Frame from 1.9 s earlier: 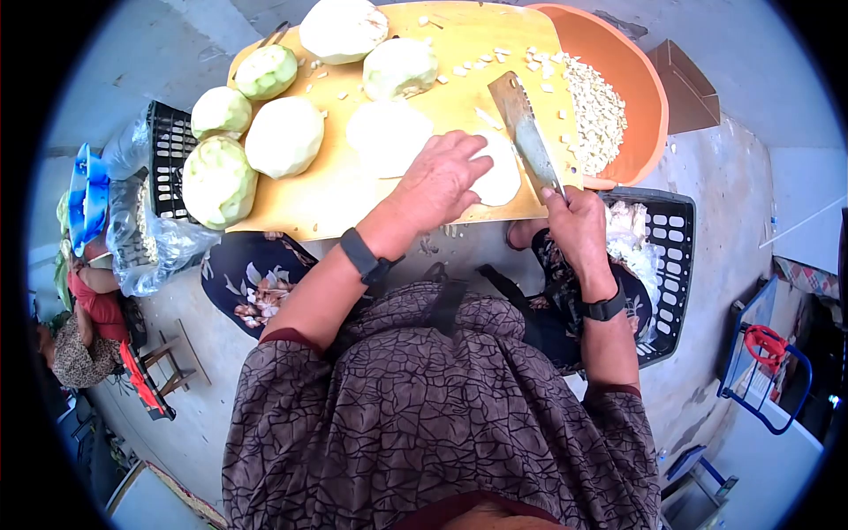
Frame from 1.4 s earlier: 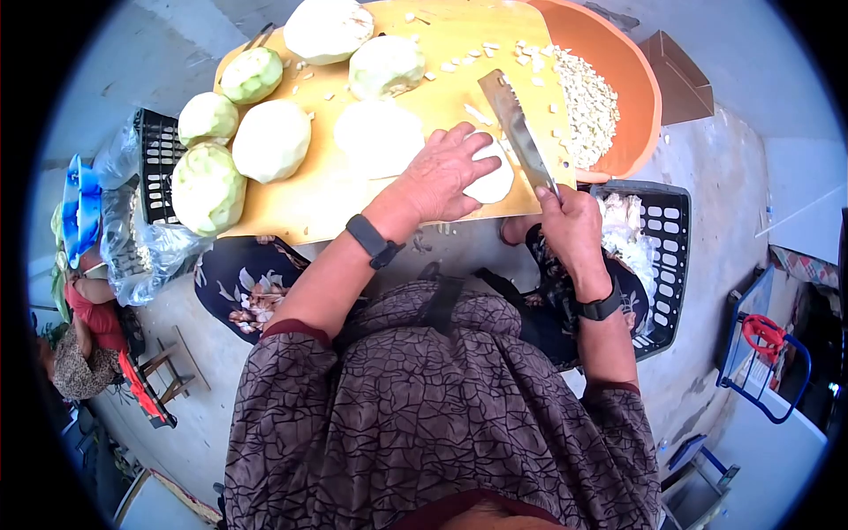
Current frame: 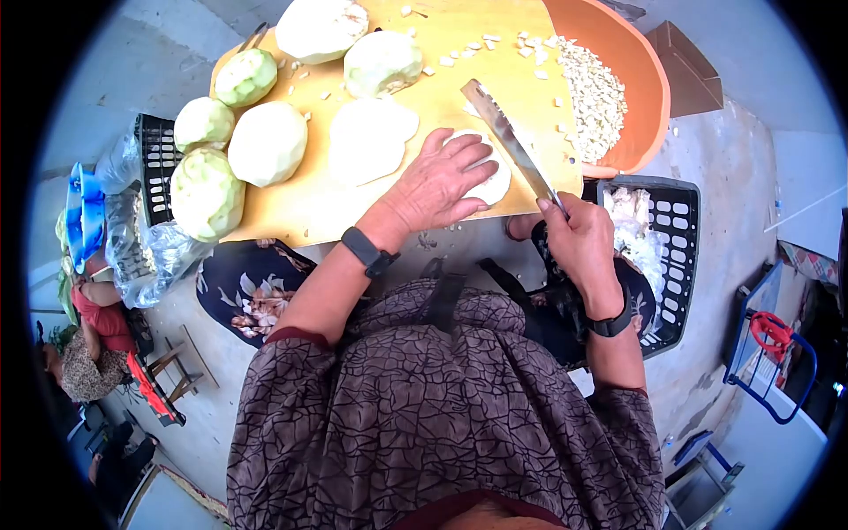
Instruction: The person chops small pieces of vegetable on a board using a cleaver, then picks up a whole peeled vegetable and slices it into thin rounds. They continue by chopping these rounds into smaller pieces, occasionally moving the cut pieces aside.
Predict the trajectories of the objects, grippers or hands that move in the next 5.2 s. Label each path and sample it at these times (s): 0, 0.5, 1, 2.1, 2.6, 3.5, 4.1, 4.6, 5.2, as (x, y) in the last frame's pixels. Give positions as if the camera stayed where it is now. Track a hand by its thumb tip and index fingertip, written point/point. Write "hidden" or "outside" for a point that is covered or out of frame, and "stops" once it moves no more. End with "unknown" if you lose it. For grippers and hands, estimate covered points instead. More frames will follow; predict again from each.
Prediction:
steel cleaver: (505, 135) (497, 147) (489, 147) (487, 148) (475, 145) (483, 151) (468, 132) (477, 149) (470, 143)
left hand: (483, 207)/(494, 166) (487, 205)/(494, 165) (483, 204)/(494, 169) (475, 199)/(484, 170) (475, 195)/(483, 172) (468, 193)/(473, 176) (467, 193)/(475, 174) stops
right hand: (544, 203)/(551, 219) (538, 213)/(551, 226) (530, 209)/(541, 222) (527, 211)/(541, 223) (518, 208)/(529, 220) (522, 218)/(536, 232) (505, 191)/(518, 202) (517, 214)/(531, 226) (510, 205)/(520, 215)

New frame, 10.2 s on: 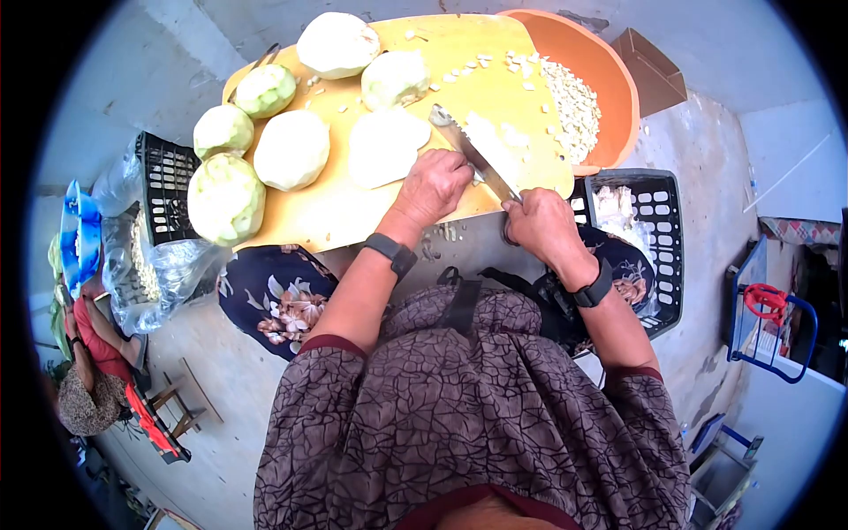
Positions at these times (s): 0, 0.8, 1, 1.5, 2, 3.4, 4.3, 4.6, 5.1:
steel cleaver: (470, 151) (457, 134) (455, 140) (463, 140) (495, 123) (555, 152) (529, 142) (530, 134) (529, 133)
stack of white vegetable slices: (485, 151) (483, 148) (485, 148) (485, 148) hidden (488, 159) (470, 171) stops
left hand: (464, 179)/(467, 176) (462, 188)/(469, 180) (438, 196)/(454, 184) (404, 166)/(412, 154) (474, 160)/(458, 135) (494, 185)/(508, 147) (451, 158)/(454, 149) (426, 141)/(430, 131) (462, 182)/(471, 162)
right hand: (508, 207)/(521, 216) (490, 190)/(497, 193) (488, 192)/(496, 195) (495, 194)/(508, 200) (503, 176)/(509, 198) (560, 203)/(558, 220) (553, 188)/(561, 206) (553, 179)/(563, 192) (548, 175)/(557, 195)

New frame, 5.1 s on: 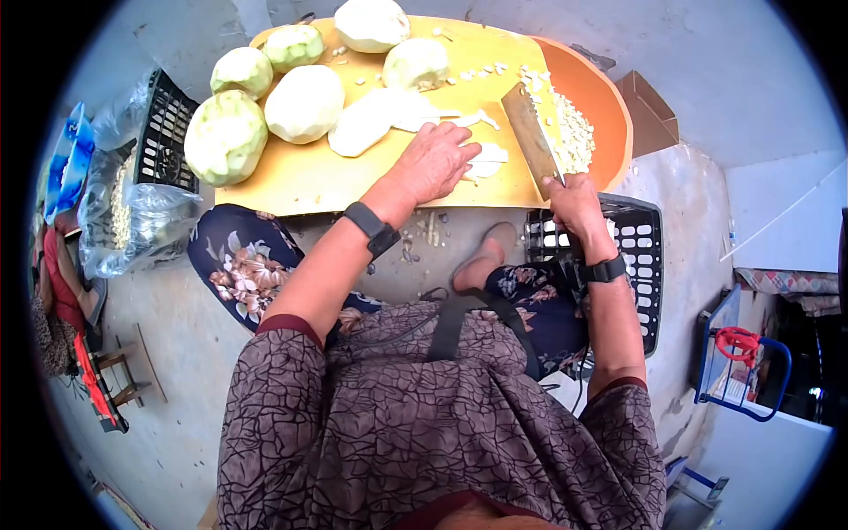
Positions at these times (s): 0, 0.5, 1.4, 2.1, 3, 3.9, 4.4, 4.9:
steel cleaver: (533, 135) (535, 136) (535, 135) (531, 135) (529, 135) (512, 131) (524, 122) (513, 125)
stack of white vegetable slices: (474, 159) (473, 160) (475, 160) (476, 158) (480, 137) (482, 142) (486, 142) (490, 143)
left hand: (462, 169)/(474, 152) (451, 137)/(459, 128) (472, 159)/(479, 147) (468, 153)/(474, 144) (475, 148)/(483, 137) (476, 153)/(484, 146) stops

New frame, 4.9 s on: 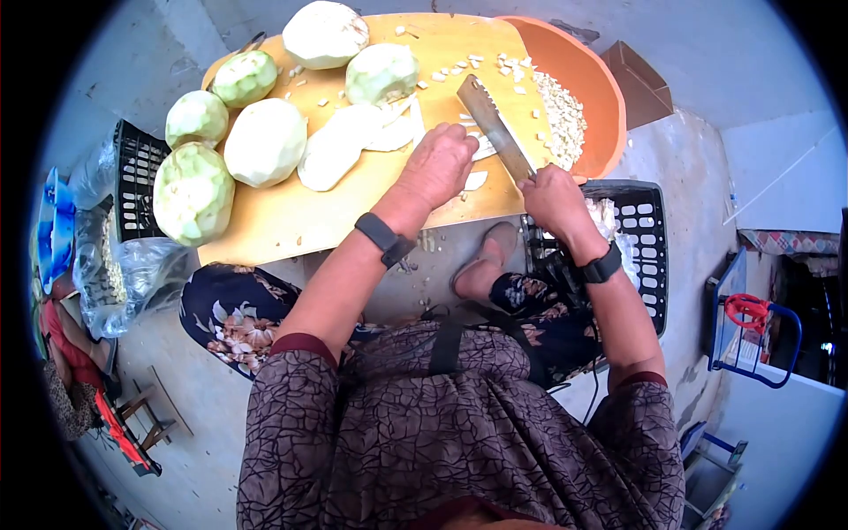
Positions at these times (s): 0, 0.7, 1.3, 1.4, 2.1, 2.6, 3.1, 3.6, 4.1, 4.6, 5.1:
steel cleaver: (496, 127) (491, 129) (496, 126) (495, 124) (497, 129) (492, 118) (481, 116) (486, 123) (486, 104) (462, 117) (468, 123)
left hand: (463, 161)/(470, 150) (456, 162)/(466, 150) (456, 162)/(465, 151) (455, 161)/(466, 149) (456, 162)/(464, 152) (456, 161)/(463, 154) (456, 161)/(464, 153) (460, 160)/(464, 150) (452, 162)/(457, 152) (455, 158)/(459, 150) (451, 159)/(452, 151)
right hand: (520, 182)/(532, 194) (517, 184)/(530, 193) (519, 178)/(536, 193) (518, 178)/(531, 200) (518, 182)/(534, 200) (517, 173)/(529, 189) (505, 172)/(518, 182) (511, 177)/(526, 192) (508, 159)/(520, 175) (491, 173)/(507, 182) (498, 176)/(514, 189)

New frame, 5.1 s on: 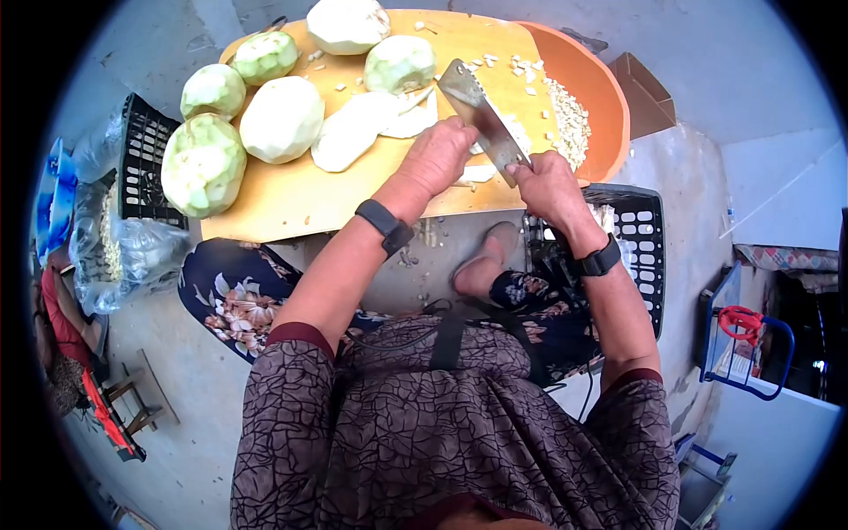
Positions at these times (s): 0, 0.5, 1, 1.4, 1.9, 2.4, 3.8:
steel cleaver: (482, 117) (483, 109) (498, 113) (485, 122) (523, 114) (503, 140) (493, 126)
stack of white vegetable slices: (474, 143) (479, 143) (482, 164) (462, 161) (472, 155) stops
left hand: (463, 150)/(465, 143) (472, 148)/(476, 141) (475, 175)/(477, 166) (444, 172)/(448, 168) (461, 164)/(458, 160) (464, 165)/(463, 160) (457, 168)/(455, 162)
right hand: (509, 169)/(523, 183) (509, 155)/(524, 166) (522, 162)/(533, 176) (526, 171)/(539, 181) (543, 165)/(553, 181) (529, 193)/(540, 209) (516, 181)/(527, 196)

